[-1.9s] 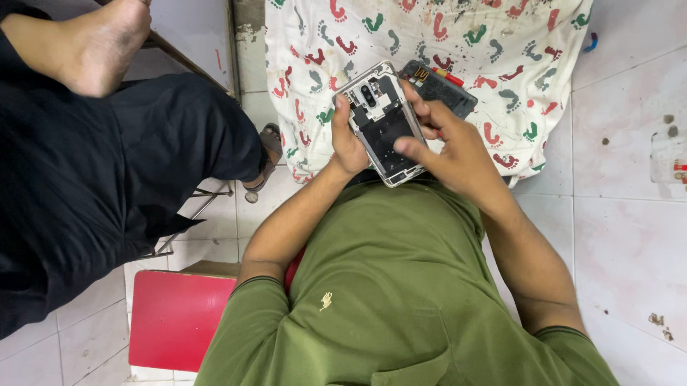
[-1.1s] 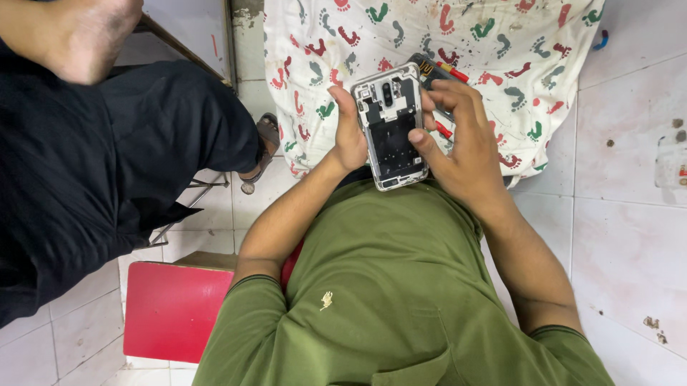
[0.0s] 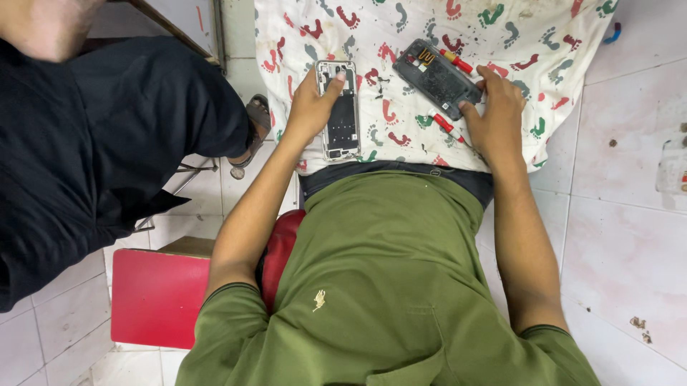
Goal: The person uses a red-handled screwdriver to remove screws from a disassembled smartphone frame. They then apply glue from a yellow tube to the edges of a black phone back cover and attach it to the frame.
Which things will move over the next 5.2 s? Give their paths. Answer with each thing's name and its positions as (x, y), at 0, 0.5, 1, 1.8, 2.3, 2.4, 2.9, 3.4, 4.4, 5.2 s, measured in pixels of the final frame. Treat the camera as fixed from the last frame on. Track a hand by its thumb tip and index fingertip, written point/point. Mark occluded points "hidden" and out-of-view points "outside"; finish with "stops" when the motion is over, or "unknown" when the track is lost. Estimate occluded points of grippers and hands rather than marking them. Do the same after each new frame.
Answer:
phone back cover, black inside and white outside: (437, 79) (456, 67) (390, 122) (376, 109) (374, 115) (374, 117) (379, 135) (385, 137) (377, 126) (388, 143)
yellow glue tube with blue nozzle: hidden hidden hidden hidden hidden outside (444, 82) (494, 117) (460, 110) (489, 141)
left hand: (342, 69)/(334, 64) (349, 96)/(314, 64) (324, 74)/(407, 62) (312, 60)/(393, 47) (311, 60)/(393, 50) (314, 62)/(395, 50) (324, 66)/(422, 68) (322, 83)/(425, 84) (322, 76)/(405, 67) (341, 108)/(405, 83)
right hand: (463, 103)/(482, 65) (485, 101)/(489, 87) (433, 166)/(428, 141) unknown

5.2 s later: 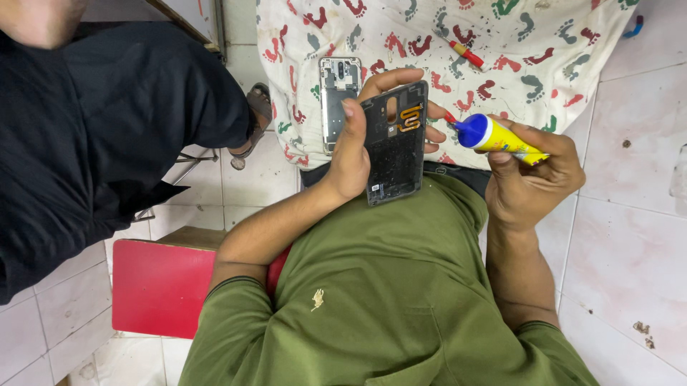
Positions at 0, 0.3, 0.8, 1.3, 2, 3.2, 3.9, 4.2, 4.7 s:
phone back cover, black inside and white outside: (394, 143) (399, 155) (404, 150) (396, 156) (399, 152) (419, 145) (417, 138) stops
yellow glue tube with blue nozzle: (500, 139) (484, 142) (470, 145) (458, 157) (505, 144) (423, 151) (431, 140) (441, 135) (461, 122)
left hand: (344, 106)/(413, 76) (404, 106)/(389, 83) (418, 127)/(418, 98) (416, 130)/(416, 116) (401, 120)/(402, 121) (361, 115)/(419, 72) stops
right hand: (499, 152)/(522, 131) (479, 147)/(505, 139) (472, 149)/(492, 143) (475, 176)/(477, 158) (514, 157)/(524, 140) (427, 159)/(438, 138) (432, 149)/(445, 128) (440, 141)/(457, 124) (459, 126)/(479, 110)

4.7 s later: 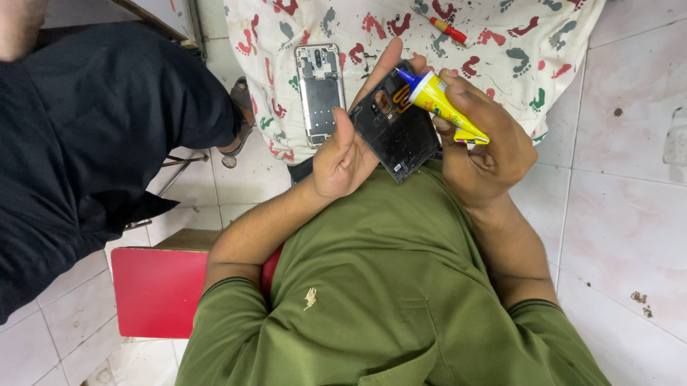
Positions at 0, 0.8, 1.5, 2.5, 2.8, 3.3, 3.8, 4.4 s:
phone back cover, black inside and white outside: (394, 120) (387, 117) (380, 107) (359, 94) (352, 91) (343, 87) (331, 83) (317, 82)
yellow glue tube with blue nozzle: (441, 103) (443, 101) (435, 104) (428, 112) (425, 114) (421, 118) stops
left hand: (333, 110)/(390, 53) (330, 114)/(381, 48) (318, 111)/(367, 42) (296, 101)/(342, 30) (287, 102)/(333, 27) (275, 101)/(324, 29) (253, 101)/(303, 29) (231, 100)/(277, 39)
right hand: (441, 107)/(458, 88) (447, 108)/(458, 90) (443, 114)/(449, 94) (438, 124)/(437, 100) (439, 130)/(435, 103) (430, 127)/(430, 106) (434, 131)/(431, 107) (435, 135)/(430, 111)

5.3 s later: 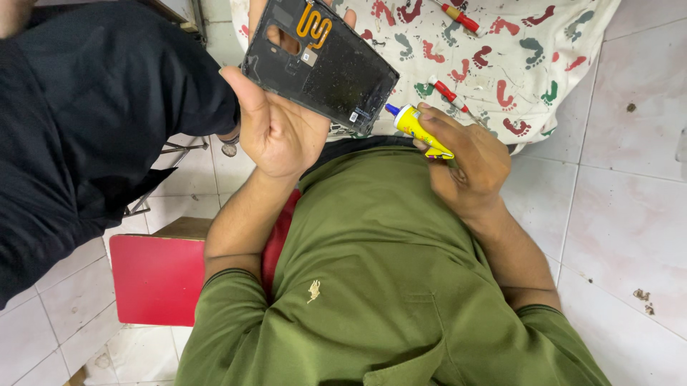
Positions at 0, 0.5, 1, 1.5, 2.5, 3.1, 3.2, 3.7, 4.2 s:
phone back cover, black inside and white outside: (319, 60) (316, 56) (316, 56) (321, 63) (335, 72) (344, 74) (347, 74) (354, 78) (364, 82)
yellow glue tube with blue nozzle: (419, 129) (406, 142) (399, 150) (401, 149) (400, 145) (400, 140) (399, 141) (398, 137) (398, 130)
left hand: (224, 76)/(270, 7) (220, 74)/(264, 11) (228, 74)/(271, 9) (229, 70)/(279, 27) (246, 69)/(306, 41) (258, 69)/(316, 13) (259, 67)/(316, 6) (271, 69)/(328, 15) (284, 74)/(350, 26)
right hand: (435, 145)/(429, 120) (426, 157)/(417, 133) (417, 161)/(407, 139) (413, 159)/(407, 140) (406, 151)/(407, 131) (403, 147)/(406, 128) (402, 148)/(405, 127) (400, 142)/(404, 122) (399, 137)/(405, 114)

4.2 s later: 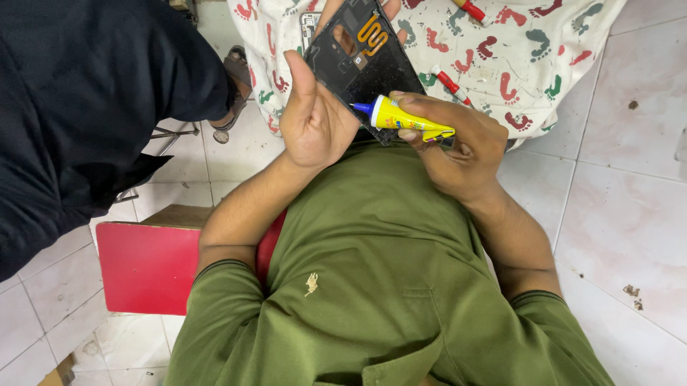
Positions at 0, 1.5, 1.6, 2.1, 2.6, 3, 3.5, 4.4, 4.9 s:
phone back cover, black inside and white outside: (367, 66) (382, 75) (383, 75) (386, 79) (385, 79) (386, 79) (387, 80) (376, 69) (342, 58)
yellow glue tube with blue nozzle: (401, 118) (403, 107) (406, 101) (406, 96) (405, 82) (416, 71) (445, 52) (478, 51) (469, 130)
left hand: (284, 55)/(354, 5) (311, 64)/(377, 14) (314, 63)/(377, 14) (320, 69)/(386, 18) (319, 68)/(384, 17) (319, 66)/(386, 16) (321, 70)/(389, 15) (304, 52)/(368, 7) (250, 21)/outside
right hand: (402, 126)/(409, 102) (403, 112)/(412, 88) (404, 108)/(413, 83) (404, 104)/(414, 76) (407, 90)/(421, 61) (415, 83)/(434, 54) (438, 62)/(465, 30) (467, 63)/(494, 34) (472, 135)/(482, 119)

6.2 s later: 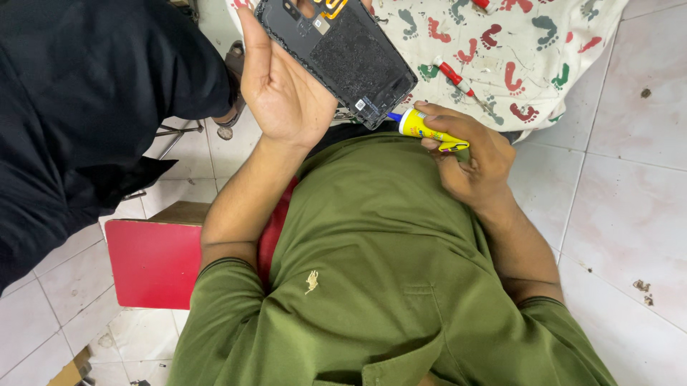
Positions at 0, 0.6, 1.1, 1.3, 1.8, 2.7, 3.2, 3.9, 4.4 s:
disassembled smartphone frame: (325, 61) (325, 61) (325, 61) (325, 61) (325, 61) (325, 61) (330, 59) (374, 37) (406, 37)
phone back cover, black inside and white outside: (335, 48) (335, 47) (339, 48) (343, 50) (351, 58) (393, 56) (421, 27) (420, 37) (394, 42)
yellow glue tube with blue nozzle: (428, 129) (440, 118) (492, 81) (505, 44) (540, 37) outside stops
left hand: (239, 15)/(303, 0) (240, 15)/(303, 0) (242, 13)/outside (245, 7)/outside (257, 5)/(316, 5) (291, 8)/outside (353, 68)/outside (359, 26)/(363, 7) (389, 62)/(369, 24)
right hand: (429, 132)/(434, 119) (444, 123)/(448, 108) (485, 86)/(500, 67) (501, 66)/(505, 39) (519, 67)/(539, 17) (449, 96)/(390, 80) (414, 90)/(461, 22) (406, 101)/(451, 39) (398, 106)/(429, 66)

